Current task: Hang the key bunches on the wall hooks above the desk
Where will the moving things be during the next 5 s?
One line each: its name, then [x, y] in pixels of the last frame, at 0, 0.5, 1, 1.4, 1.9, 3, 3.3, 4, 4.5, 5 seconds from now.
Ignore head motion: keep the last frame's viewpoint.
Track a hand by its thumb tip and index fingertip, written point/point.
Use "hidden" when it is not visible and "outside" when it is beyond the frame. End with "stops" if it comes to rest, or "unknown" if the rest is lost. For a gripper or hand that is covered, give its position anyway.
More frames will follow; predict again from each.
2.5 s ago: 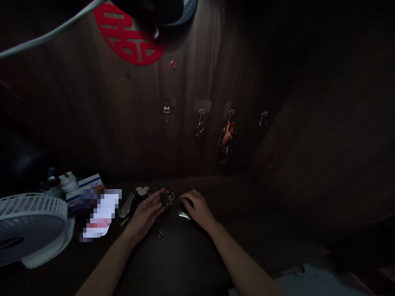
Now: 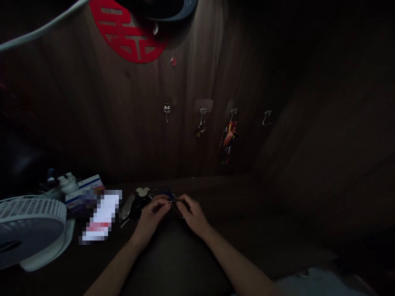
small dark brass key bunch: [173, 205] [175, 207] [178, 208] [178, 208] [181, 204] [202, 130] stops
left hand: [171, 204]/[170, 208] [173, 206]/[174, 209] [179, 213]/[176, 206] [177, 209]/[179, 208] [176, 208]/[177, 204] [181, 211]/[183, 211] [179, 212]/[181, 211] [176, 217]/[180, 217] [153, 205]/[161, 194] [173, 220]/[180, 208]
right hand: [178, 203]/[175, 204] [178, 205]/[176, 205] [181, 198]/[182, 201] [181, 198]/[183, 202] [183, 194]/[186, 198] [204, 123]/[205, 128] [205, 135]/[205, 138] [194, 184]/[194, 187] [189, 200]/[184, 199] [194, 197]/[185, 195]

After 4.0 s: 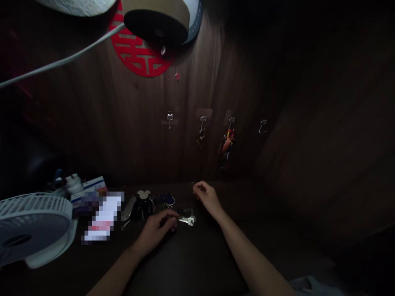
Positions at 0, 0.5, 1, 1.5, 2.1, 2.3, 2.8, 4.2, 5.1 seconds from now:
silver key bunch with round-headed key: hidden hidden hidden hidden [186, 211] [190, 210] [187, 202] [170, 214] [174, 223]
left hand: [176, 218]/[179, 218] [154, 207]/[162, 196] [173, 222]/[179, 211] [164, 211]/[169, 208] [182, 231]/[189, 230] [183, 232]/[190, 230] [173, 214]/[177, 211] [168, 204]/[169, 205] [173, 208]/[174, 212]
right hand: [193, 187]/[193, 190] [189, 203]/[184, 202] [193, 200]/[185, 198] [196, 206]/[187, 207] [191, 210]/[186, 206] [194, 205]/[190, 202] [190, 196]/[188, 194] [181, 205]/[177, 201] [174, 210]/[174, 216]

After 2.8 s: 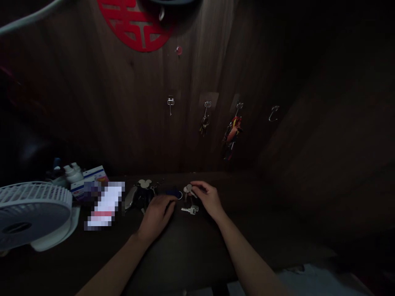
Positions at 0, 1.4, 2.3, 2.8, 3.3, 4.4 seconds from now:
silver key bunch with round-headed key: [189, 192] [171, 205] [175, 213] [180, 204] [183, 205] [179, 200]
left hand: [174, 204]/[178, 201] [169, 194]/[171, 196] [175, 199]/[176, 202] [181, 202]/[178, 192] [178, 202]/[180, 195] [174, 195]/[176, 195]
right hand: [192, 186]/[190, 184] [182, 196]/[178, 192] [176, 200]/[176, 206] [180, 193]/[182, 200] [180, 194]/[180, 202] [182, 194]/[181, 196]

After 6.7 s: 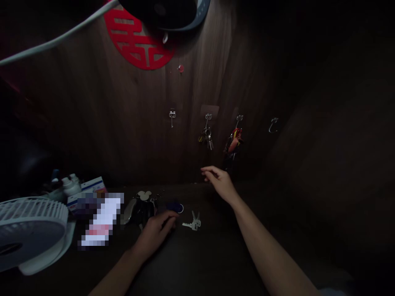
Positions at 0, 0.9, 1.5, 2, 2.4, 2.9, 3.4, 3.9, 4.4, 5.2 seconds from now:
small bunch of shiny silver keys: [193, 223] [192, 222] [176, 217] [176, 215] [174, 216] [175, 215] [178, 212] [180, 216] [202, 173] [210, 136]
left hand: [175, 219]/[180, 219] [174, 221]/[178, 219] [177, 224]/[179, 210] [172, 212]/[176, 214] [173, 210]/[175, 217] [174, 212]/[173, 221] [176, 217]/[179, 211] [177, 218]/[179, 215] [181, 224]/[182, 224] [181, 224]/[183, 227]
right hand: [205, 172]/[201, 170] [197, 219]/[194, 221] [175, 210]/[179, 214] [179, 212]/[179, 208] [176, 217]/[178, 212] [179, 212]/[179, 214] [182, 206]/[181, 210] [181, 212]/[183, 215] [207, 164]/[208, 168] [212, 123]/[212, 128]

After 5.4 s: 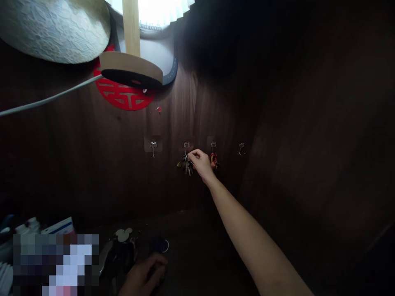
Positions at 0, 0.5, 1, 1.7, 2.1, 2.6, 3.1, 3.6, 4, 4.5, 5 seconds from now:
blue key fob on a ring: [160, 245] [160, 245] [160, 245] [160, 245] [163, 242] [180, 233] [182, 234] [184, 227] [185, 225] stops
red and navy keychain with metal clasp: hidden hidden [142, 256] hidden hidden [169, 261] [170, 257] [173, 253] [173, 252] [177, 261] [181, 252]
black car key bunch: [120, 258] [120, 258] [120, 258] [120, 258] [120, 258] [120, 258] [125, 257] [130, 257] [159, 263] [157, 259] [157, 259]
left hand: [163, 267]/[167, 270] [164, 269]/[167, 274] [164, 278]/[169, 280] [153, 268]/[159, 267] [155, 275]/[162, 273] [158, 279]/[167, 272] [128, 255]/[138, 247] [121, 260]/[136, 243] [156, 276]/[166, 261] [132, 252]/[138, 244] [128, 251]/[137, 241]
right hand: [188, 154]/[190, 158] [190, 175]/[190, 177] [179, 225]/[178, 226] [172, 247]/[162, 243] [175, 242]/[168, 240] [189, 233]/[184, 230] [189, 235]/[180, 232] [191, 231]/[184, 222] [181, 238]/[172, 232] [182, 245]/[172, 248] [194, 233]/[183, 234]

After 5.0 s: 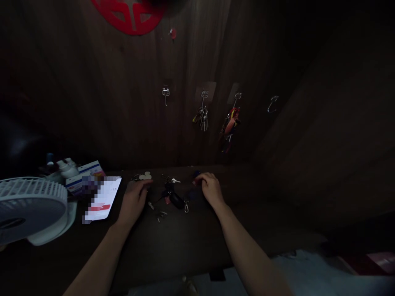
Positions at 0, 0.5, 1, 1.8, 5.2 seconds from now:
blue key fob on a ring: [196, 174] [196, 174] [196, 174] [198, 176] [270, 116]
red and navy keychain with metal clasp: [192, 193] [195, 189] [200, 192] [209, 188] [215, 182]
black car key bunch: [172, 196] [172, 200] [178, 207] [177, 210] hidden
left hand: [148, 187]/[154, 181] [171, 205]/[179, 197] [177, 206]/[182, 203] [178, 199]/[176, 195] unknown
right hand: [204, 182]/[194, 181] [207, 180]/[200, 179] [209, 198]/[204, 199] [205, 184]/[199, 177] [253, 135]/[253, 136]

